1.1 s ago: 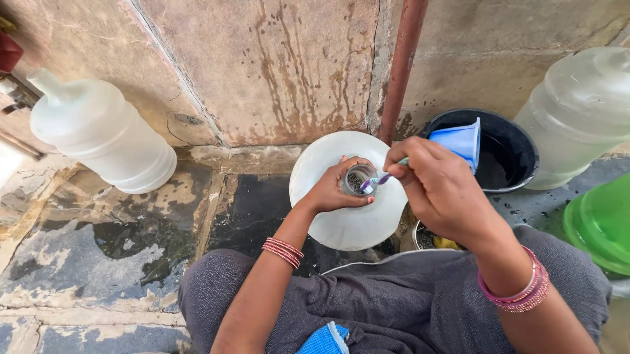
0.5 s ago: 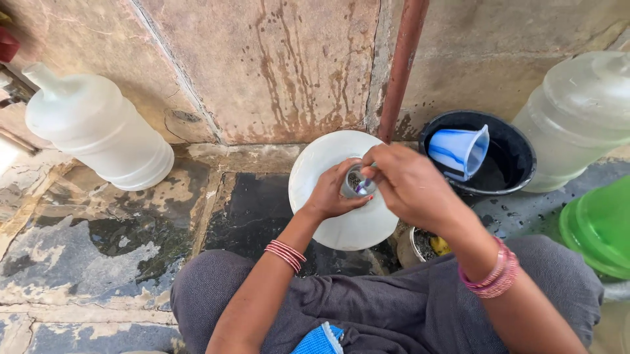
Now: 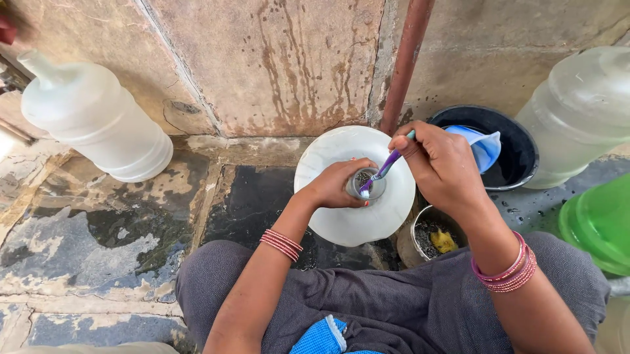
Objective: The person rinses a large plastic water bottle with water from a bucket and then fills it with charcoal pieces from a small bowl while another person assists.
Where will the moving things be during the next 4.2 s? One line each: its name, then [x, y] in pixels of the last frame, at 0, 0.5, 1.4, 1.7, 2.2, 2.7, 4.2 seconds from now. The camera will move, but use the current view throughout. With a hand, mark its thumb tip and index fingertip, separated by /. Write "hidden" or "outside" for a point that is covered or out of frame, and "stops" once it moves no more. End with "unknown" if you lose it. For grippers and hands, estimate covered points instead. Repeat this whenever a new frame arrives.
purple and green toothbrush: [390, 160] [380, 162] [376, 173] [378, 170] [381, 165] [375, 172] [394, 156]
left hand: [365, 208]/[375, 170] [366, 205]/[376, 166] [374, 205]/[381, 164] [372, 204]/[375, 188] [372, 201]/[379, 164] [385, 201]/[376, 160] [381, 203]/[378, 165]
right hand: [392, 147]/[394, 148] [379, 150]/[383, 149] [372, 170]/[374, 167] [359, 199]/[362, 192] [382, 151]/[384, 155] [371, 159]/[377, 161] [406, 137]/[404, 141]

